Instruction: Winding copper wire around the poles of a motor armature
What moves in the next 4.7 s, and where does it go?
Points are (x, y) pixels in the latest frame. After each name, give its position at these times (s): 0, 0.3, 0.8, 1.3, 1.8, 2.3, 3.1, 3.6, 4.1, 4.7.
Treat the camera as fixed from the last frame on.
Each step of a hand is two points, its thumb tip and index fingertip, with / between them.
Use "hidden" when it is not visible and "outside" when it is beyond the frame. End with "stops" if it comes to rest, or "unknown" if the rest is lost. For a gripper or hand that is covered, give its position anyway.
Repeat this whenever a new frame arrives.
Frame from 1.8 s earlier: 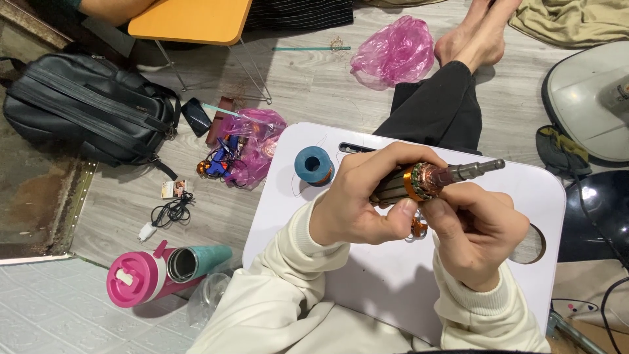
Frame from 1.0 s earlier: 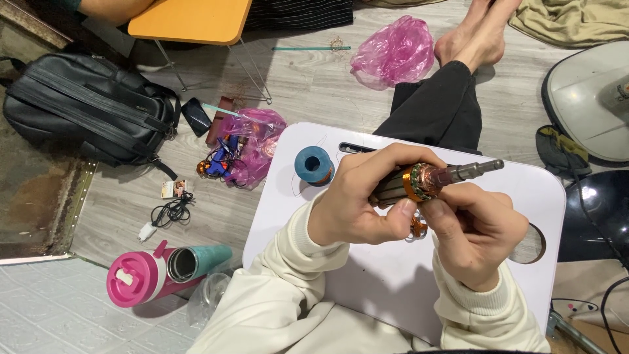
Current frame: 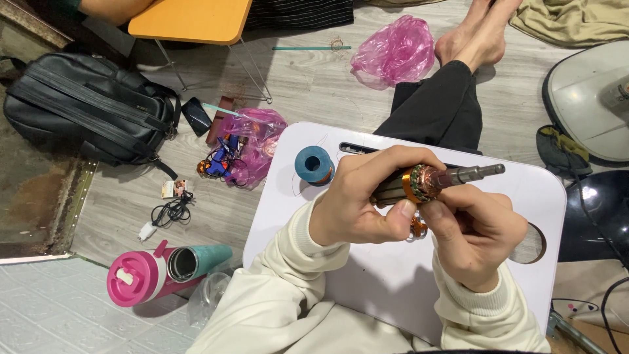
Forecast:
motor armature with copper wire windings: (420, 184) (420, 181) (423, 178) (421, 177) (419, 180) (419, 183) (423, 179) (429, 162) (424, 168) (427, 167)
left hand: (410, 212)/(433, 167) (412, 207)/(434, 164) (411, 205)/(441, 160) (410, 203)/(437, 165) (410, 209)/(435, 169) (407, 211)/(438, 169) (414, 204)/(434, 163) (413, 175)/(440, 139) (405, 170)/(440, 152) (410, 189)/(443, 146)
right hand: (427, 209)/(432, 205) (428, 208)/(432, 201) (432, 206)/(433, 204) (431, 205)/(433, 200) (426, 207)/(430, 199) (426, 209)/(431, 205) (430, 204)/(432, 194) (435, 190)/(436, 192) (434, 193)/(432, 195) (440, 191)/(435, 192)

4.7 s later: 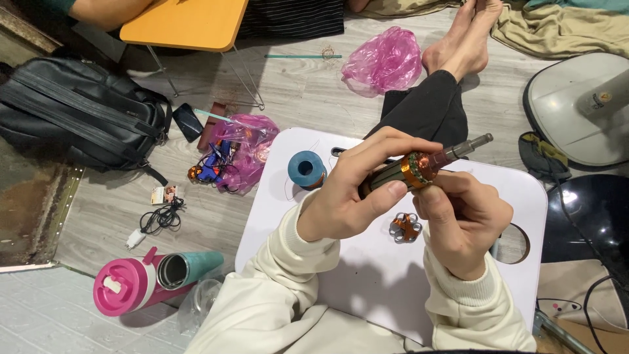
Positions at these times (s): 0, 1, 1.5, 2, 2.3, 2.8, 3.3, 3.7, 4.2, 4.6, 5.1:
motor armature with copper wire windings: (417, 169) (417, 172) (412, 164) (406, 157) (404, 157) (405, 160) (403, 160) (402, 162) (404, 165) (405, 171) (405, 175)
left hand: (401, 190)/(432, 149) (401, 188)/(428, 154) (392, 179)/(422, 144) (390, 176)/(419, 133) (392, 178)/(412, 136) (391, 177)/(416, 137) (389, 179)/(412, 136) (389, 181)/(409, 139) (390, 185)/(412, 144) (391, 188)/(414, 151) (388, 190)/(418, 156)

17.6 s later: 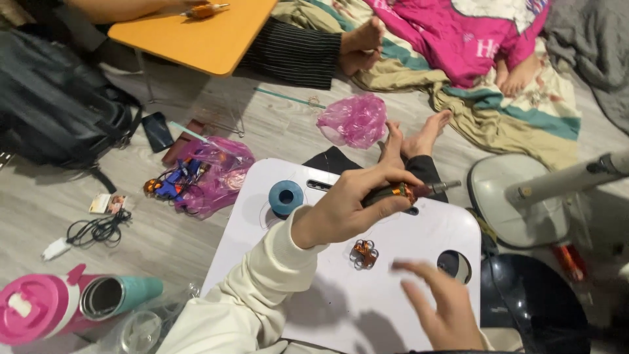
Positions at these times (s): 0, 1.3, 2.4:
motor armature with copper wire windings: (403, 192) (410, 193) (411, 206)
left hand: (406, 205)/(417, 186) (410, 198)/(425, 185) (393, 225)/(424, 199)
right hand: (405, 290)/(392, 274) (409, 224)/(407, 223) (416, 221)/(409, 230)

